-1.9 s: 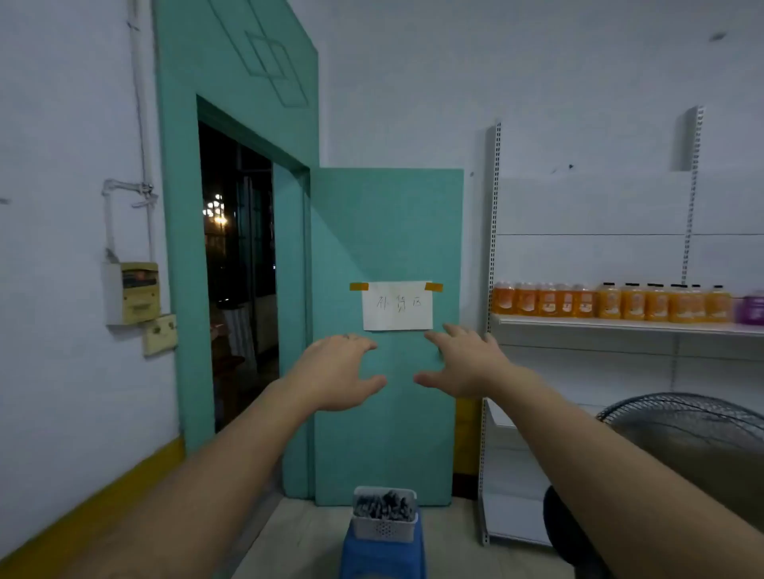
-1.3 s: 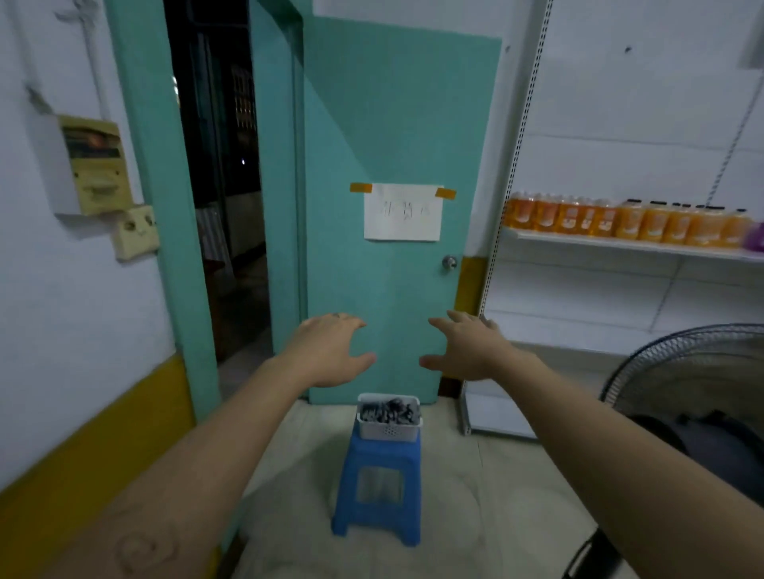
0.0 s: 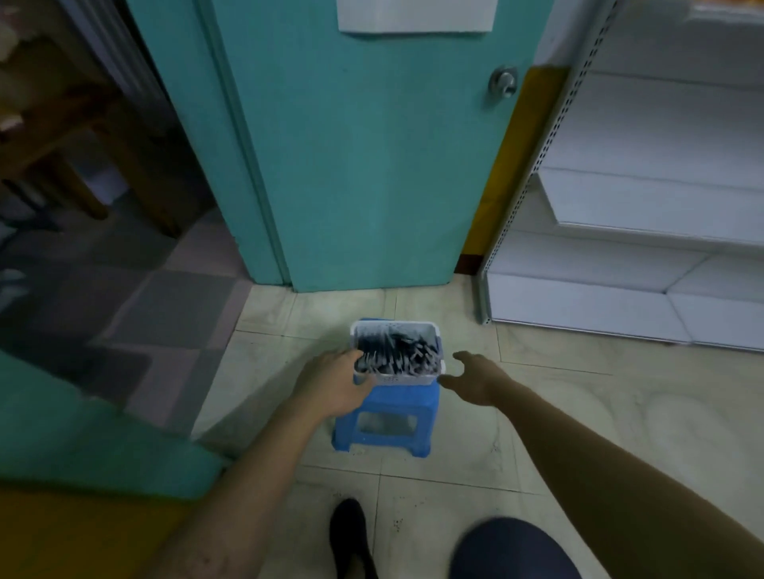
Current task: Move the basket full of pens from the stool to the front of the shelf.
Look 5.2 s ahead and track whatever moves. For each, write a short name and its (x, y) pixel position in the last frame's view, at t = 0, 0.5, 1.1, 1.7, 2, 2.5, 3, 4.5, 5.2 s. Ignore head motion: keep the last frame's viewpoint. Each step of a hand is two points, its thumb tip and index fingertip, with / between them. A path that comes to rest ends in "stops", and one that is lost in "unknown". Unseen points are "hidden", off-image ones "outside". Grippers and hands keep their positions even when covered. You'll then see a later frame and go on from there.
white plastic basket of pens: (396, 352) (396, 352) (396, 355) (386, 326) (349, 263) (218, 244) outside hidden hidden
left hand: (376, 373)/(362, 354) (360, 346)/(349, 345) (366, 343)/(358, 349) (348, 322)/(347, 330) (289, 256)/(299, 279) (71, 263)/(103, 300) unknown
right hand: (440, 379)/(453, 357) (429, 349)/(447, 343) (431, 348)/(436, 353) (425, 309)/(425, 312) (390, 225)/(401, 252) (262, 160)/(288, 181) outside unknown

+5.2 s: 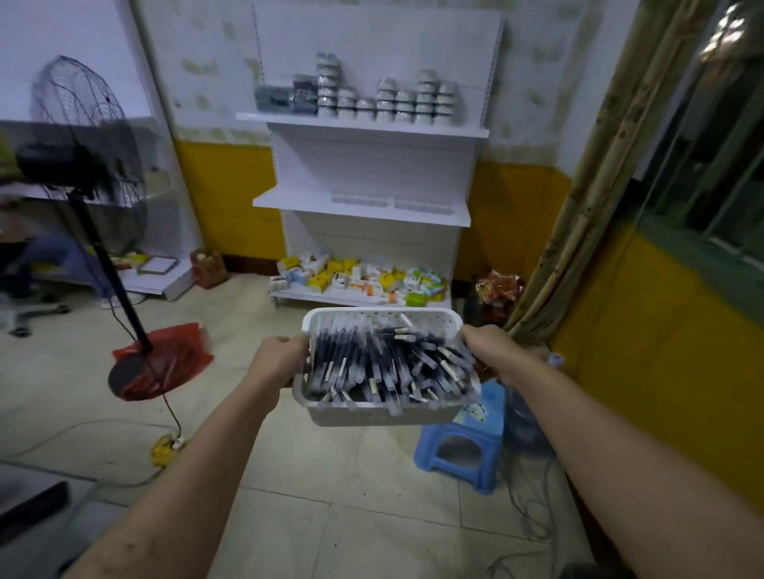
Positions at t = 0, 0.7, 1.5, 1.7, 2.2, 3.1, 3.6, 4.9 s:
white plastic basket of pens: (386, 365) (361, 258) (354, 234) (362, 233) (377, 230) (366, 275) (373, 301) (371, 314)
left hand: (306, 337)/(310, 353) (314, 243)/(317, 250) (320, 216)/(322, 221) (332, 217)/(333, 221) (350, 217)/(351, 220) (349, 264)/(349, 267) (358, 289)/(356, 295) (354, 303)/(354, 307)
right hand: (464, 336)/(466, 351) (404, 235)/(403, 245) (386, 222)/(385, 228) (393, 223)/(392, 227) (404, 219)/(402, 223) (383, 268)/(382, 272) (387, 298)/(386, 300) (390, 306)/(389, 313)

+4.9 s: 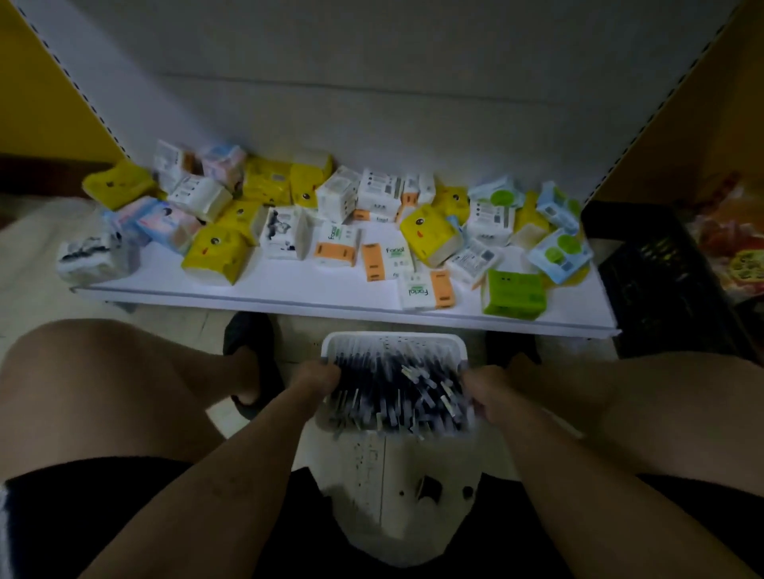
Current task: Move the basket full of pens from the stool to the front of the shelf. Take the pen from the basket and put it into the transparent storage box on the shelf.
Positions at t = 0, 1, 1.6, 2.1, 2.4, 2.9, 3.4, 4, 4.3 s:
white plastic basket of pens: (395, 383) (385, 369) stops
black pen with clear cap: hidden hidden hidden hidden (372, 326) (361, 211) outside outside outside
black pen with clear cap: hidden hidden hidden hidden (414, 310) (401, 244) outside outside outside
left hand: (335, 372)/(335, 377) (348, 362)/(338, 367) (365, 360)/(358, 359) (359, 365)/(358, 369) (367, 342)/(371, 348) (354, 233)/(354, 233) outside unknown
right hand: (463, 364)/(461, 387) (430, 363)/(430, 364) (389, 355)/(394, 349) (399, 328)/(402, 338) (407, 304)/(411, 307) (421, 229)/(405, 217) outside unknown

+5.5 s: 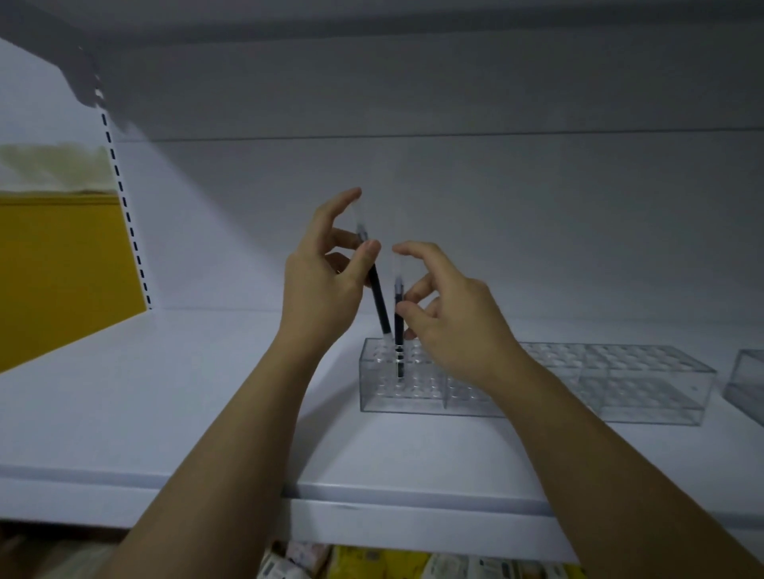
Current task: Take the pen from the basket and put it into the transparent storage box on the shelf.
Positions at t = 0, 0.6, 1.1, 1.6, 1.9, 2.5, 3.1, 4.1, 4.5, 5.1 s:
black pen with clear cap: (374, 277) (377, 311) (383, 325) (382, 316) stops
left hand: (375, 238)/(357, 184) (384, 277)/(375, 229) (393, 297)/(390, 250) (401, 341)/(390, 269) outside/(563, 532) outside outside outside outside outside
right hand: (396, 300)/(392, 239) (400, 305)/(394, 241) (399, 310)/(394, 242) (432, 356)/(448, 250) outside/(633, 522) outside outside outside outside outside

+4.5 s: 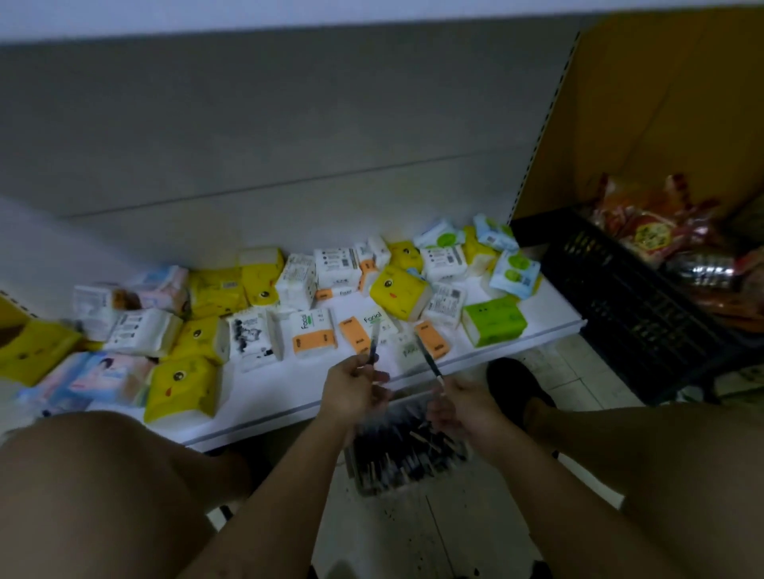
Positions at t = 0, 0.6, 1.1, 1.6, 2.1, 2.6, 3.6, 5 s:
black pen with clear cap: (372, 351) (313, 156) outside outside outside outside outside outside
black pen with clear cap: (431, 363) (406, 160) outside outside outside outside outside outside
left hand: (369, 369)/(382, 367) (295, 151)/(322, 151) outside unknown
right hand: (441, 379)/(430, 393) (409, 196)/(373, 223) outside outside outside outside outside (380, 307)/(388, 245)

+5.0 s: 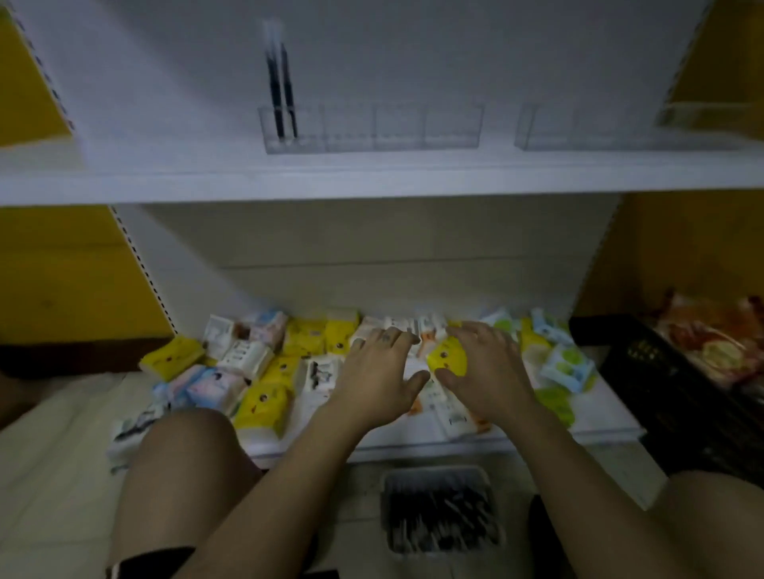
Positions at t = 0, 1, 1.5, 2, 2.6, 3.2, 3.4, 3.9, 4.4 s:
black pen with clear cap: hidden hidden hidden (418, 461) (411, 321) (314, 96) (266, 44) (238, 13) (267, 74)
black pen with clear cap: hidden hidden hidden hidden (435, 353) (362, 119) (335, 50) (306, 24) (286, 70)
left hand: (431, 365)/(420, 332) (432, 536)/(428, 525) (418, 521)/(416, 530) (420, 491)/(434, 485) (404, 347)/(409, 338) (312, 113)/(326, 107) (269, 48)/(275, 35) (244, 21)/(242, 3) (268, 72)/(271, 66)
right hand: (435, 365)/(447, 322) (440, 525)/(443, 505) (450, 492)/(458, 491) (470, 451)/(466, 460) (430, 371)/(426, 367) (353, 124)/(344, 125) (325, 57)/(324, 36) (299, 19)/(298, 19) (275, 63)/(283, 71)

